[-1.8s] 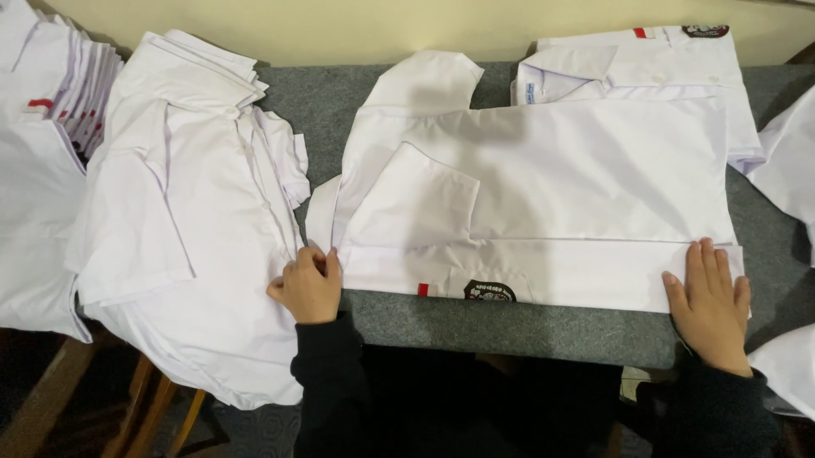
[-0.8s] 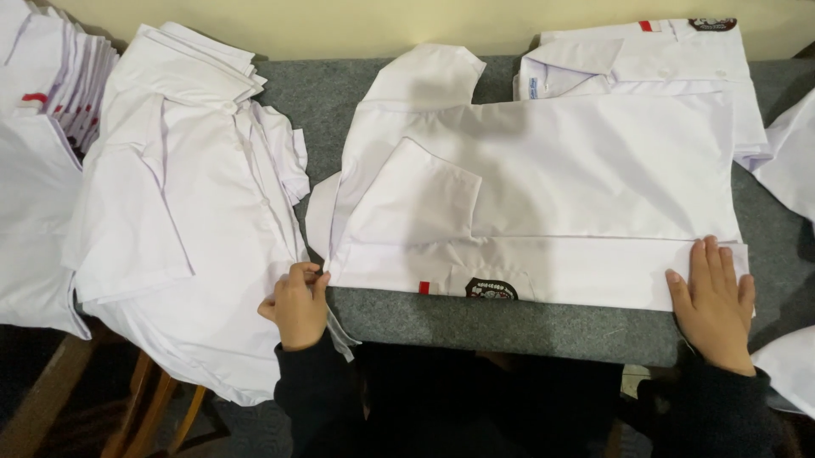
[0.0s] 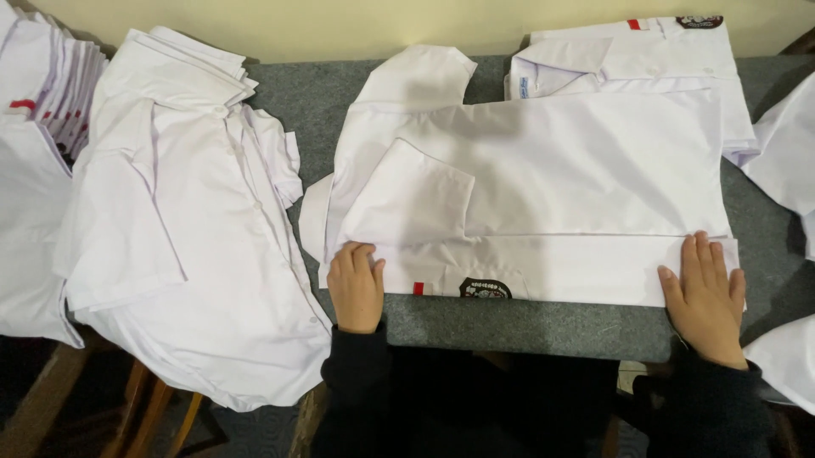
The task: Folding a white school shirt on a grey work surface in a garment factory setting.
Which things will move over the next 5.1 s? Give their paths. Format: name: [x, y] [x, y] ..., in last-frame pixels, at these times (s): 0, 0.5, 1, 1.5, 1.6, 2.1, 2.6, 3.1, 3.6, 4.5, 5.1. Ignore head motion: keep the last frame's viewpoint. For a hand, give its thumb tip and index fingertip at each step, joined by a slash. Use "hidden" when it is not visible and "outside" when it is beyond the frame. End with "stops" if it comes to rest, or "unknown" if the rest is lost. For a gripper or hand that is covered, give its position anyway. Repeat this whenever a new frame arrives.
white short-sleeved school shirt: [518, 191] [521, 187] [518, 184] [516, 179] [515, 176] [517, 174] [519, 174] [519, 173] [521, 174] stops
left hand: [379, 260]/[371, 250] [346, 223]/[336, 205] [354, 205]/[345, 201] [358, 200]/[345, 196] [357, 200]/[344, 199] [360, 196]/[344, 195] [496, 273]/[489, 237] [491, 277]/[482, 234] [493, 272]/[482, 230] [492, 274]/[483, 231] [473, 274]/[469, 233]
right hand: [667, 267]/[690, 237] [671, 257]/[691, 229] [679, 231]/[691, 237] [679, 221]/[688, 232] [683, 221]/[690, 231] [678, 215]/[700, 226] [496, 282]/[501, 243] [508, 280]/[518, 239] [564, 267]/[580, 231] [670, 244]/[707, 224] [714, 255]/[736, 232]

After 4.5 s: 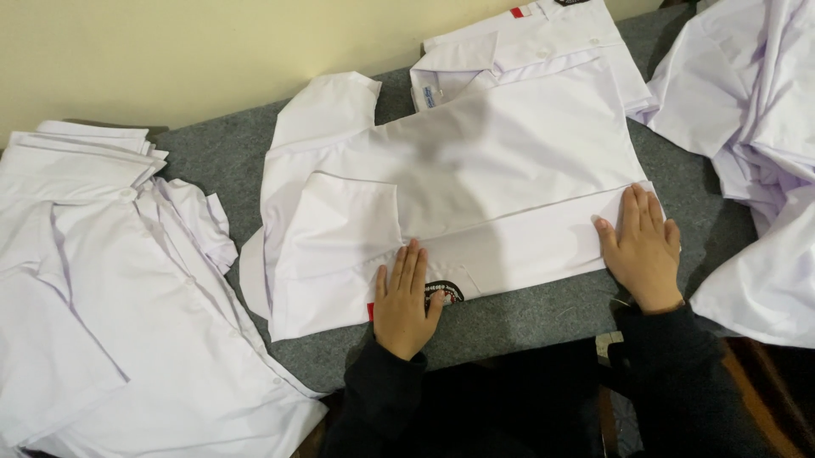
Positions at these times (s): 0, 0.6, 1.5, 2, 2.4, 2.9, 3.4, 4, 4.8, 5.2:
white short-sleeved school shirt: [447, 186] [446, 189] [447, 192] [449, 215] stops
left hand: [442, 290]/[423, 250] [421, 297]/[407, 257] [276, 324]/[272, 332] [272, 347]/[271, 356] [295, 338]/[271, 330] [432, 273]/[422, 272] [430, 276]/[412, 273] [479, 302]/[479, 276] stops
right hand: [600, 219]/[630, 189] [641, 220]/[657, 191] [668, 240]/[681, 250] [693, 252]/[716, 253] [681, 247]/[700, 236] [650, 212]/[634, 212] [635, 211]/[650, 210] [515, 301]/[504, 253] [628, 235]/[605, 207] [668, 220]/[645, 196]

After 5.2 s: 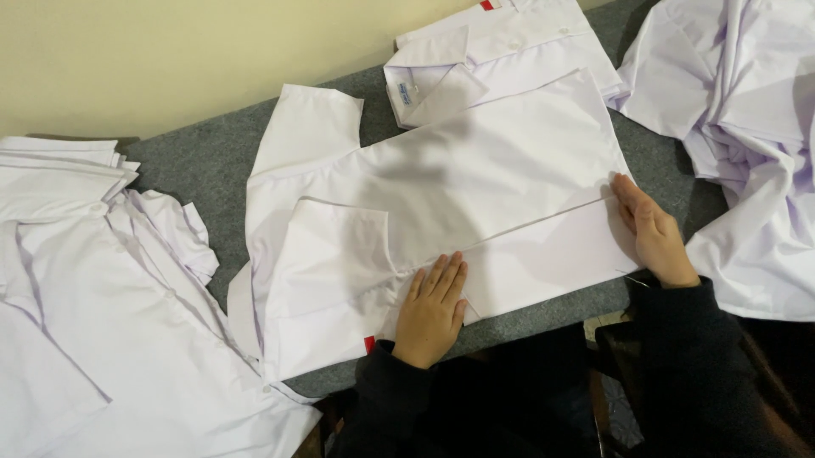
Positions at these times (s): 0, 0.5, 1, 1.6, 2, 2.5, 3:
left hand: [465, 299]/[466, 263] [465, 299]/[466, 263] [467, 299]/[467, 261] [465, 299]/[468, 262] [465, 299]/[467, 262] [464, 299]/[467, 262] [447, 308]/[449, 272]
right hand: [645, 200]/[622, 179] [719, 177]/[659, 164] [674, 162]/[616, 146] [680, 163]/[637, 137] [724, 169]/[683, 137] [578, 229]/[598, 184] [579, 224]/[604, 181]

